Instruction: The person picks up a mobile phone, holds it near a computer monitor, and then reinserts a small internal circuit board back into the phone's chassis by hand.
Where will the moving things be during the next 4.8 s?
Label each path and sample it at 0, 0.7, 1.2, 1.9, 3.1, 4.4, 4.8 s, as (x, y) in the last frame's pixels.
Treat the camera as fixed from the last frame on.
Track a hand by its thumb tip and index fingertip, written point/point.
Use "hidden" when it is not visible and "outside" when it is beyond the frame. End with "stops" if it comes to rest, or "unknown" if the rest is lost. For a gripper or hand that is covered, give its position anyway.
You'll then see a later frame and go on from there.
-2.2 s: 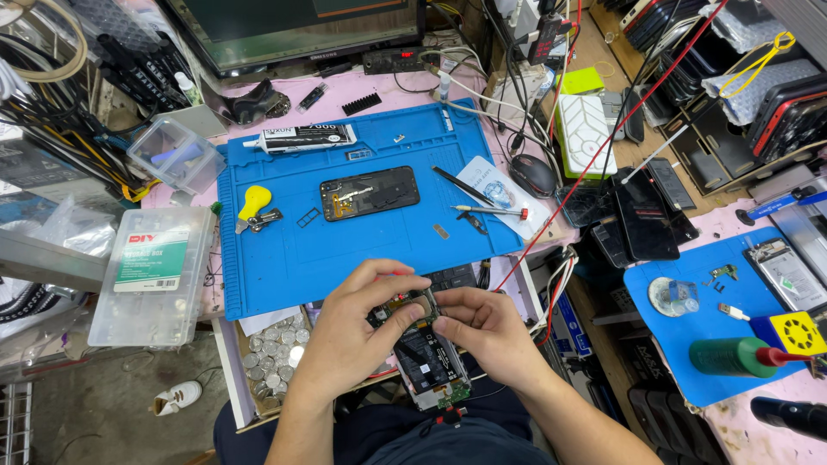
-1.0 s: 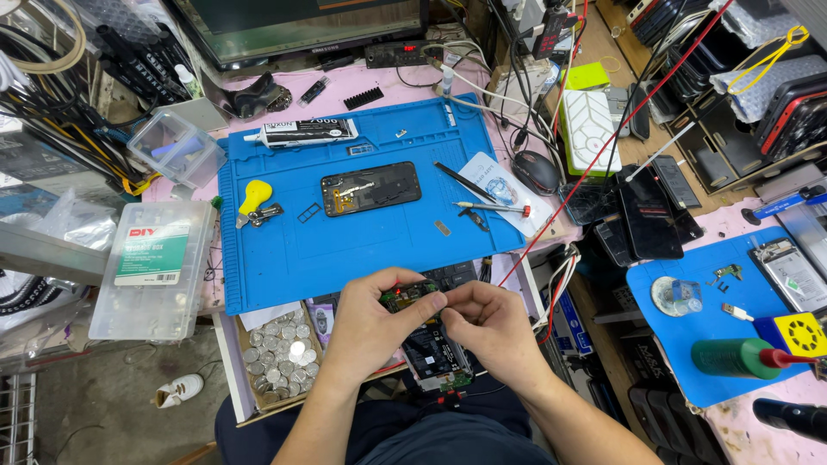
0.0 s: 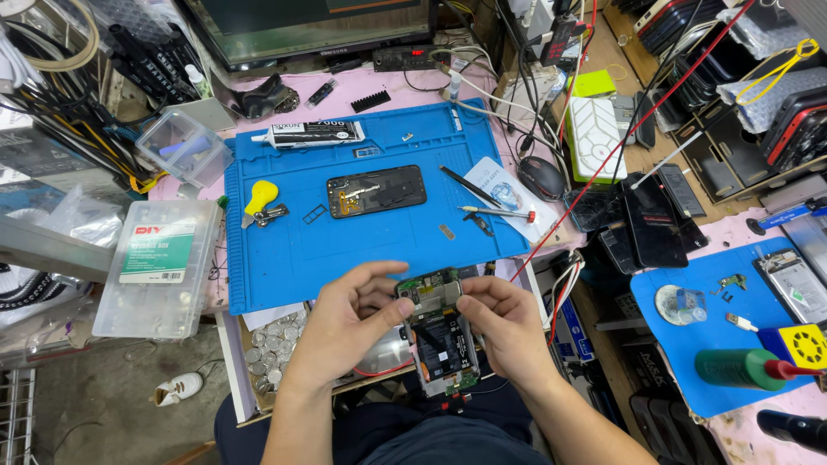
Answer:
opened phone chassis with battery: (438, 332) (431, 332) (435, 335) (437, 339) (461, 289) (432, 284) (427, 307)
small green circuit board with metal shields: (430, 292) (426, 294) (430, 295) (432, 305) hidden (411, 259) (407, 272)
black charging cable with red-marked plug: (456, 403) (439, 396) (443, 402) (446, 404) (491, 357) hidden (467, 367)
left hand: (412, 306)/(406, 267) (418, 297)/(413, 283) (421, 299)/(420, 289) (436, 308)/(427, 296) (380, 284)/(392, 264) (416, 291)/(424, 274) (406, 289)/(414, 285)
right hand: (463, 299)/(456, 285) (457, 314)/(454, 282) (461, 294)/(450, 270) (458, 299)/(449, 296) (495, 283)/(436, 260) (420, 328)/(427, 263) (446, 299)/(440, 281)

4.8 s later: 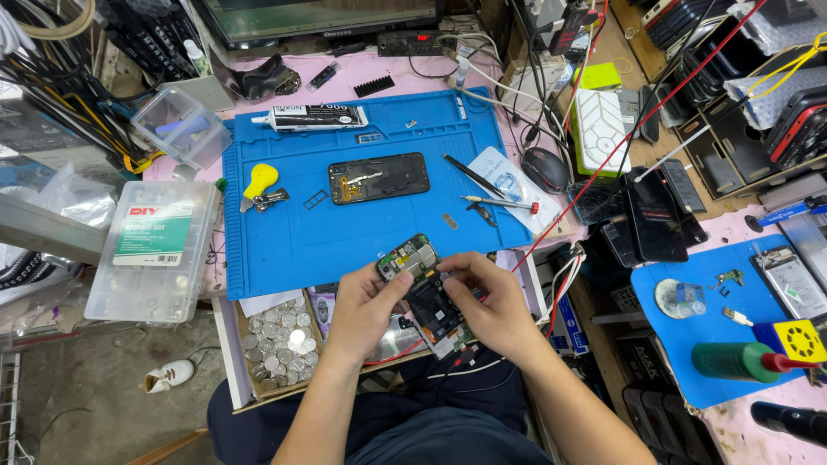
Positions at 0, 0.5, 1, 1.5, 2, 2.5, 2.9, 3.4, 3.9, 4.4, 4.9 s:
opened phone chassis with battery: (428, 294) (433, 295) (437, 300) (439, 297) (444, 311) (443, 308) (444, 306) (446, 308) (446, 308) (422, 282) (424, 270)
small green circuit board with metal shields: (408, 258) (416, 260) (419, 264) (421, 263) (423, 272) (422, 269) (424, 268) (427, 271) (426, 270) (405, 244) (412, 231)
black charging cable with red-marked plug: (467, 355) (462, 359) (466, 359) (469, 364) (472, 376) (472, 374) (476, 370) (477, 373) (477, 378) (458, 346) (446, 338)
left hand: (407, 276)/(415, 272) (411, 274)/(424, 265) (415, 278)/(425, 285) (415, 274)/(430, 270) (418, 281)/(433, 298) (417, 280)/(433, 293) (420, 282)/(433, 296) (421, 281)/(434, 295) (419, 278)/(432, 293) (391, 258)/(408, 251) (424, 292)/(418, 253)
right hand: (447, 286)/(441, 269) (426, 299)/(423, 286) (430, 302)/(432, 293) (429, 308)/(426, 291) (430, 317)/(432, 305) (431, 312)/(434, 304) (434, 310)/(438, 304) (437, 316)/(435, 306) (439, 314)/(441, 304) (453, 299)/(432, 291) (450, 297)/(433, 277)

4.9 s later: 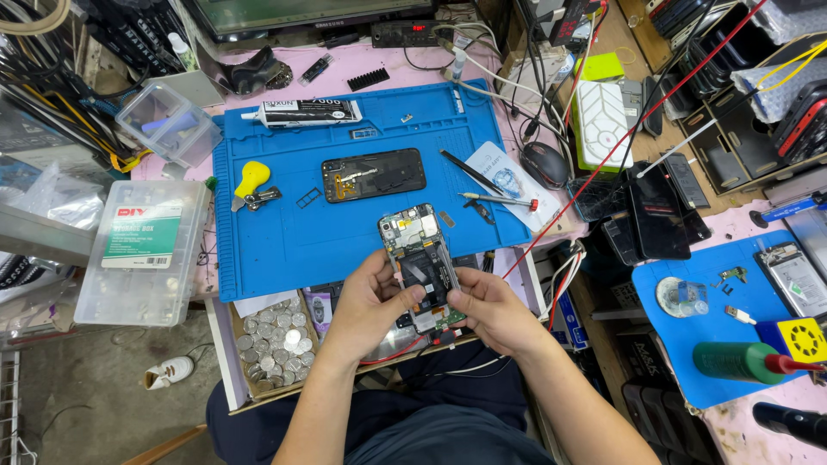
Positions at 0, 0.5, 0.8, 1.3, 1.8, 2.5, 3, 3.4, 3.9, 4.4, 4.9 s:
opened phone chassis with battery: (423, 269) (418, 268) (415, 271) (430, 291) (436, 291) (435, 298) (435, 303) (436, 306) (436, 309) (372, 267) (360, 256)
small green circuit board with metal shields: (410, 229) (407, 227) (403, 230) (424, 250) (428, 251) (428, 261) (429, 268) (433, 267) (432, 271) (343, 230) (328, 218)
black charging cable with red-marked plug: (445, 337) (439, 341) (437, 351) (439, 378) (448, 378) (450, 377) (446, 372) (442, 385) (439, 386) (421, 335) (405, 332)
left hand: (423, 291)/(415, 252) (417, 292)/(412, 251) (409, 288)/(409, 252) (422, 307)/(424, 265) (426, 310)/(428, 266) (406, 291)/(413, 302) (408, 288)/(411, 301) (415, 289)/(417, 299) (410, 296)/(417, 283) (336, 258)/(338, 262) (310, 244)/(312, 251)
right hand: (449, 296)/(432, 275) (433, 324)/(425, 279) (437, 329)/(424, 282) (437, 278)/(432, 248) (429, 293)/(433, 251) (424, 305)/(431, 257) (425, 311)/(434, 267) (439, 298)/(437, 263) (433, 310)/(434, 267) (426, 337)/(410, 307) (421, 316)/(425, 321)

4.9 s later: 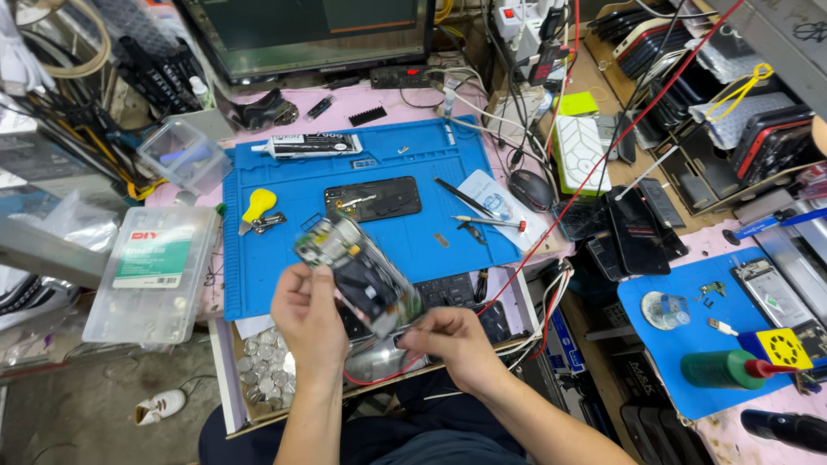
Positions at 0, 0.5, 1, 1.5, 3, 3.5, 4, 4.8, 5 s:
opened phone chassis with battery: (360, 276) (396, 288) (422, 315) (426, 321) (436, 339) (435, 338) (440, 338) stops
small green circuit board with metal shields: (331, 242) (372, 251) (404, 278) (405, 285) (434, 296) (433, 296) (436, 295) (447, 299) (449, 301)
black charging cable with red-marked plug: (402, 341) (375, 346) (375, 346) hidden hidden hidden hidden hidden hidden
left hand: (314, 266)/(316, 272) (361, 279)/(363, 279) (388, 310)/(383, 278) (394, 316)/(380, 264) (417, 340)/(406, 278) (417, 341)/(407, 284) (421, 343)/(412, 281) (425, 343)/(420, 287) (427, 340)/(423, 284)
right hand: (418, 335)/(422, 340) (454, 293)/(443, 272) (437, 334)/(431, 300) (437, 341)/(432, 303) (475, 301)/(466, 277) (469, 315)/(475, 287) (434, 326)/(438, 311) (478, 297)/(478, 285) (479, 299)/(483, 290)

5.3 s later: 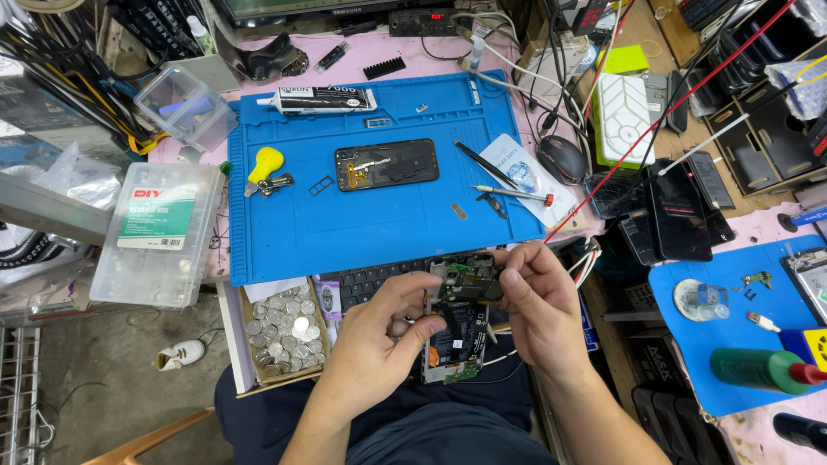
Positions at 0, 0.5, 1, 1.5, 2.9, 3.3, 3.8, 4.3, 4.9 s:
opened phone chassis with battery: (456, 324) (457, 326) (458, 324) (459, 323) (450, 325) (454, 325) (447, 327) (446, 331) (444, 340)
small green circuit board with metal shields: (467, 280) (465, 280) (467, 284) (466, 285) (458, 288) (462, 291) (447, 297) (443, 302) (439, 312)
left hand: (437, 322)/(434, 279) (439, 324)/(424, 269) (442, 328)/(419, 251) (441, 327)/(422, 250) (435, 326)/(430, 260) (437, 322)/(435, 262) (436, 305)/(435, 281) (436, 310)/(441, 291) (443, 320)/(440, 306)
right hand: (509, 272)/(513, 270) (503, 264)/(506, 267) (512, 269)/(510, 271) (506, 274)/(506, 272) (489, 276)/(505, 281) (495, 281)/(515, 284) (479, 289)/(494, 292) (474, 294)/(490, 275) (475, 318)/(464, 300)

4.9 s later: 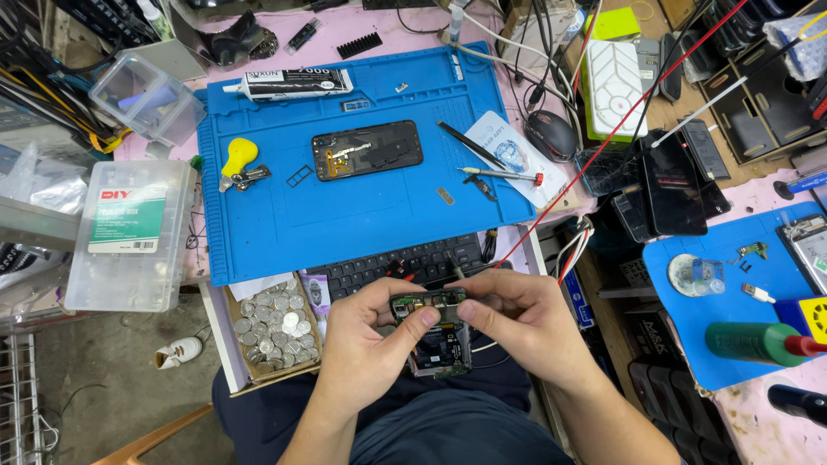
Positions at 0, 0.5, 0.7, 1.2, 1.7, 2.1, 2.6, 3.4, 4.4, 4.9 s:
opened phone chassis with battery: (434, 335) (437, 343) (430, 341) (423, 297) (422, 299) (425, 302) (425, 293) (427, 294) (433, 283) (355, 253)
small green circuit board with metal shields: (428, 306) (424, 311) (413, 305) (392, 268) (393, 269) (395, 271) (398, 263) (399, 263) (405, 253) (310, 233)
left hand: (432, 315)/(429, 300) (436, 318)/(431, 304) (427, 307)/(422, 297) (397, 266)/(391, 267) (401, 266)/(396, 267) (405, 269)/(396, 270) (395, 275)/(394, 251) (398, 280)/(400, 258) (410, 277)/(403, 244) (324, 253)/(304, 222)
right hand: (465, 310)/(453, 291) (454, 313)/(454, 302) (452, 313)/(442, 285) (400, 372)/(406, 299) (401, 368)/(402, 300) (406, 357)/(398, 301) (410, 341)/(404, 288) (417, 344)/(405, 294) (422, 327)/(433, 269) (474, 333)/(467, 315)

